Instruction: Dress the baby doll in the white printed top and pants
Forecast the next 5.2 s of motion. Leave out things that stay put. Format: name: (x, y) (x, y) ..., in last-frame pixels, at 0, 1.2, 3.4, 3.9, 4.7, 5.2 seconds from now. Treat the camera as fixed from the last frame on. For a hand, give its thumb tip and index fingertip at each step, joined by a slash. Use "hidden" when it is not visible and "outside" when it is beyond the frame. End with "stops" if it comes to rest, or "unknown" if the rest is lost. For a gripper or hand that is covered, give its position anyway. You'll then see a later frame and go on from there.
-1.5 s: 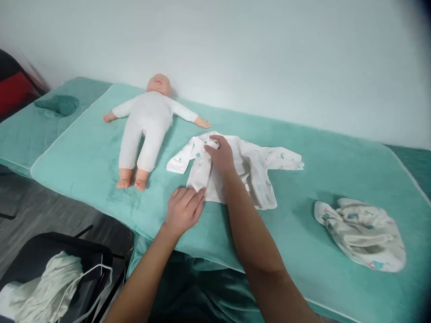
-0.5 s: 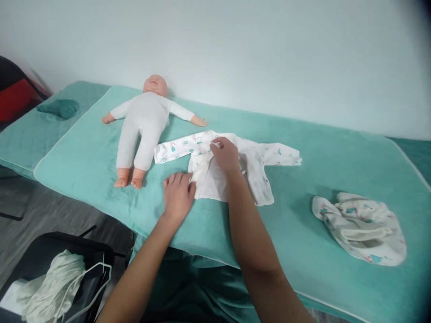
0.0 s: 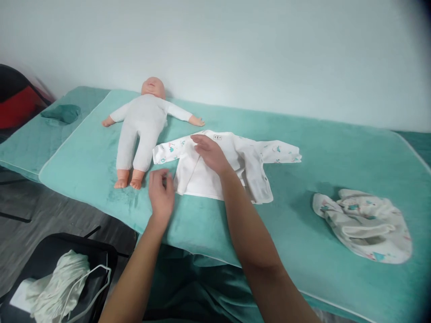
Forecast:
baby doll: (145, 117) (143, 122) (228, 158) (228, 158) (224, 163) (233, 163)
white printed baby top: (226, 168) (197, 170) (197, 170) (197, 170) (195, 174) (196, 169)
left hand: (172, 176)/(171, 172) (126, 136)/(128, 127) unknown
right hand: (194, 147)/(191, 139) (140, 94)/(147, 96) unknown

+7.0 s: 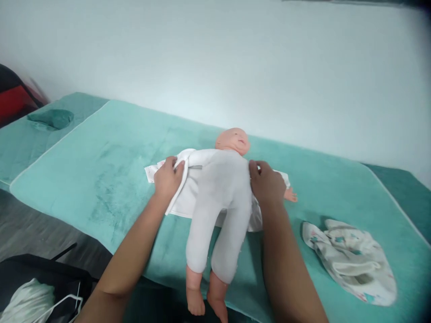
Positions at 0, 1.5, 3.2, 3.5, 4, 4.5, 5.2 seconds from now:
baby doll: (224, 184) (224, 184) (222, 184) (221, 187) (214, 189) (198, 162) (208, 182)
white printed baby top: (189, 190) (237, 196) (241, 196) (240, 199) (238, 199) (237, 192) (233, 180)
left hand: (181, 162)/(177, 160) (190, 212)/(187, 217) (206, 162)/(207, 152) (244, 168)/(258, 149) (248, 167)/(262, 162) (233, 163)/(238, 157) (213, 146)/(217, 146)
right hand: (253, 162)/(253, 164) (253, 173)/(246, 179) (257, 168)/(254, 168) (251, 169)/(250, 165) (248, 172)/(245, 174) unknown

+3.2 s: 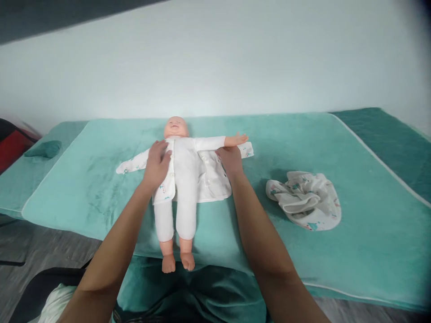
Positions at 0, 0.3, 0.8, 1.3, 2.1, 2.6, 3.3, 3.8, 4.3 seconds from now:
baby doll: (182, 167) (184, 170) (183, 174) (165, 155) (173, 169) (173, 169) (173, 169) (172, 153) (169, 153)
white printed baby top: (205, 173) (207, 176) (206, 177) (198, 171) (184, 161) (173, 166) (170, 167) (170, 148) (169, 151)
left hand: (167, 153)/(167, 145) (202, 149)/(208, 130) (207, 147)/(218, 140) (197, 148)/(200, 141) (170, 138)/(173, 137) (148, 170)/(152, 165) (152, 169)/(159, 162) (163, 152)/(162, 141) (153, 167)/(155, 163)

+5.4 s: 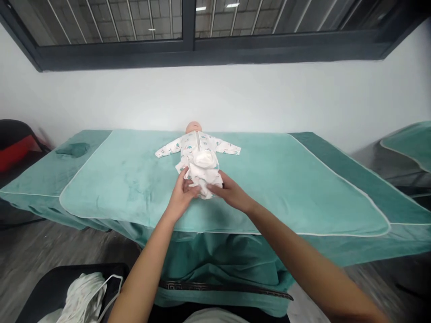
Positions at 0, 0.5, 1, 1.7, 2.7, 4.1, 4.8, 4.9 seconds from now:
white printed baby pants: (201, 173) (173, 182) (186, 174) (190, 187) (193, 190) (208, 193) (205, 188) (205, 188)
left hand: (198, 185)/(189, 170) (162, 161)/(159, 158) (168, 144)/(167, 139) (186, 152)/(185, 155) (198, 168)/(196, 163) (219, 188)/(218, 181) (211, 174)/(211, 166) (212, 179)/(211, 165)
right hand: (210, 183)/(206, 174) (210, 181)/(204, 172) (203, 153)/(209, 154) (193, 164)/(198, 171) (205, 182)/(200, 185) (221, 171)/(217, 174) stops

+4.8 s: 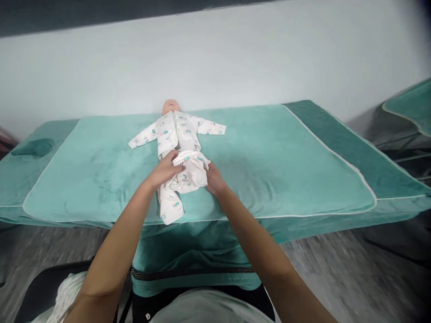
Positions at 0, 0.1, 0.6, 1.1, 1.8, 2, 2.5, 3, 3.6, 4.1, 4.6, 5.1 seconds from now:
white printed baby pants: (184, 179) (184, 180) (183, 173) (178, 173) (178, 168) (177, 166) (184, 171) (188, 168) (189, 179) (185, 187) (185, 188) (183, 185)
left hand: (184, 167)/(185, 157) (185, 174)/(185, 156) (177, 150)/(179, 148) (172, 158)/(169, 157) (172, 148)/(172, 155) (170, 142)/(171, 149) (179, 158)/(174, 157) (188, 161)/(183, 164) (179, 170)/(180, 172) (174, 188)/(172, 189) (171, 186)/(170, 188) (166, 178)/(170, 180)
right hand: (198, 167)/(195, 161) (197, 166)/(196, 161) (198, 160)/(198, 158) (196, 154)/(191, 146) (176, 151)/(179, 149) (175, 157)/(176, 156) (176, 153)/(180, 152) (179, 153)/(181, 151) (181, 172)/(178, 169) (178, 181)/(180, 176) (183, 178)/(182, 176) (177, 176)/(181, 174)

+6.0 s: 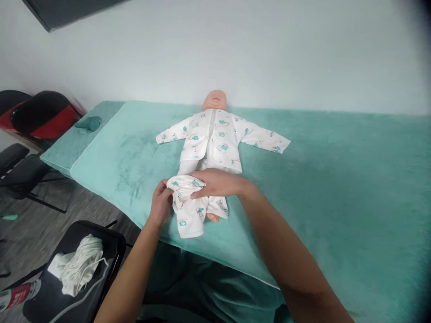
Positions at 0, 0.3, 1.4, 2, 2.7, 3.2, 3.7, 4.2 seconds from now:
white printed baby pants: (193, 203) (189, 199) (191, 200) (193, 195) (195, 188) (194, 189) (197, 188) (200, 186)
left hand: (176, 189)/(174, 186) (178, 182)/(176, 181) (182, 189)/(176, 185) (177, 195)/(179, 209) (176, 173)/(175, 177) (180, 193)/(180, 201) (178, 193)/(176, 193) (182, 158)/(182, 154)
right hand: (190, 197)/(189, 189) (195, 202)/(185, 188) (194, 199)/(194, 193) (192, 181)/(189, 183) (193, 173)/(189, 173) (193, 171)/(192, 172) (191, 175)/(197, 176) (207, 154)/(214, 151)

